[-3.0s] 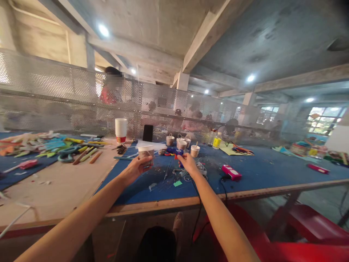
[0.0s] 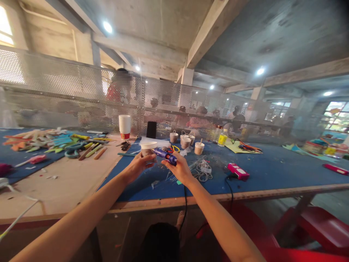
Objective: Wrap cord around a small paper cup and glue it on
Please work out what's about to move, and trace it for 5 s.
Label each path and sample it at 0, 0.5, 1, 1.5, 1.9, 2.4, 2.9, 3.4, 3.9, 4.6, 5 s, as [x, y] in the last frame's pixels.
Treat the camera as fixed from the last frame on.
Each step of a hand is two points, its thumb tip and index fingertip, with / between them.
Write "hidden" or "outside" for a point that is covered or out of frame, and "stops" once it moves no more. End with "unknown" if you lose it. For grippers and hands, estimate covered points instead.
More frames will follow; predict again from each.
right hand: [163, 162]/[166, 163] [163, 162]/[164, 161] [164, 161]/[166, 159] [165, 161]/[167, 160] [165, 160]/[166, 157] [166, 159]/[166, 154] [165, 161]/[166, 159] [164, 161]/[165, 157] [164, 161]/[165, 156] [166, 160]/[167, 157] [166, 159]/[167, 153]

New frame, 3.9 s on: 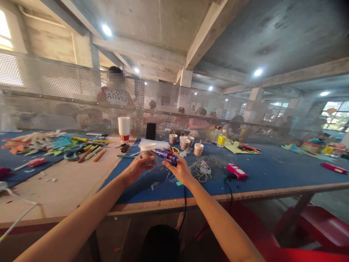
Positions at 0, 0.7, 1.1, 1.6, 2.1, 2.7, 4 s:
small cord-wrapped paper cup: [147, 154] [147, 153] [147, 153] [147, 152] [147, 154] [153, 153] [158, 150]
blue hot glue gun: [168, 156] [169, 155] [170, 155] [176, 150] [177, 154] [174, 163] [174, 163]
left hand: [156, 158]/[155, 154] [154, 157]/[154, 153] [153, 158]/[154, 154] [152, 157]/[155, 152] [152, 157]/[153, 154] [157, 154]/[158, 153] [159, 151]/[165, 149]
right hand: [164, 162]/[165, 157] [165, 161]/[166, 158] [166, 160]/[166, 155] [170, 155]/[171, 154] [173, 159]/[175, 162] [162, 155]/[165, 155] [166, 146]/[167, 148]

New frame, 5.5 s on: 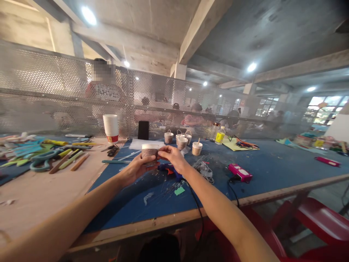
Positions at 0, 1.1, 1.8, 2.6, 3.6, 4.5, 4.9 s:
blue hot glue gun: [171, 170] [171, 170] [171, 170] hidden [170, 168] [172, 149] [174, 151]
right hand: [158, 152]/[160, 151] [158, 151]/[161, 153] [163, 145]/[159, 151] [155, 157]/[151, 156] [169, 170]/[177, 172] [169, 154]/[168, 155] [168, 156]/[167, 159]

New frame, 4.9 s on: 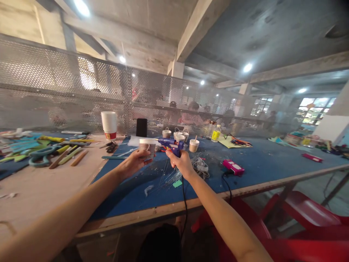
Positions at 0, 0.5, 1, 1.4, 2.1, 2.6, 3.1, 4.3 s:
blue hot glue gun: [173, 146] [170, 152] [168, 153] [168, 153] [168, 153] [168, 153] stops
right hand: [167, 151]/[166, 154] [164, 157]/[165, 159] [163, 158]/[164, 156] [162, 158]/[165, 156] [163, 158]/[165, 156] [164, 157]/[165, 153] stops

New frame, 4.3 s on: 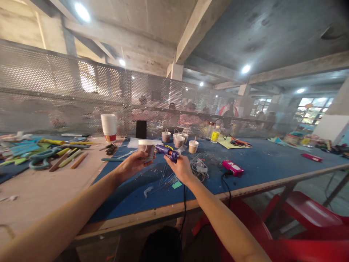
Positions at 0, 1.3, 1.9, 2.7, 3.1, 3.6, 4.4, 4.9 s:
blue hot glue gun: [170, 153] [173, 150] [170, 153] [165, 166] stops
left hand: [148, 155]/[153, 149] [147, 153]/[152, 148] [144, 147]/[149, 144] [148, 151]/[153, 146] [148, 151]/[153, 146] [148, 152]/[155, 148] [153, 155]/[158, 148] [153, 155]/[158, 148]
right hand: [166, 157]/[167, 154] [168, 153]/[169, 155] [168, 157]/[170, 161] [155, 157]/[159, 156] [152, 151]/[154, 152] [158, 148]/[158, 149] stops

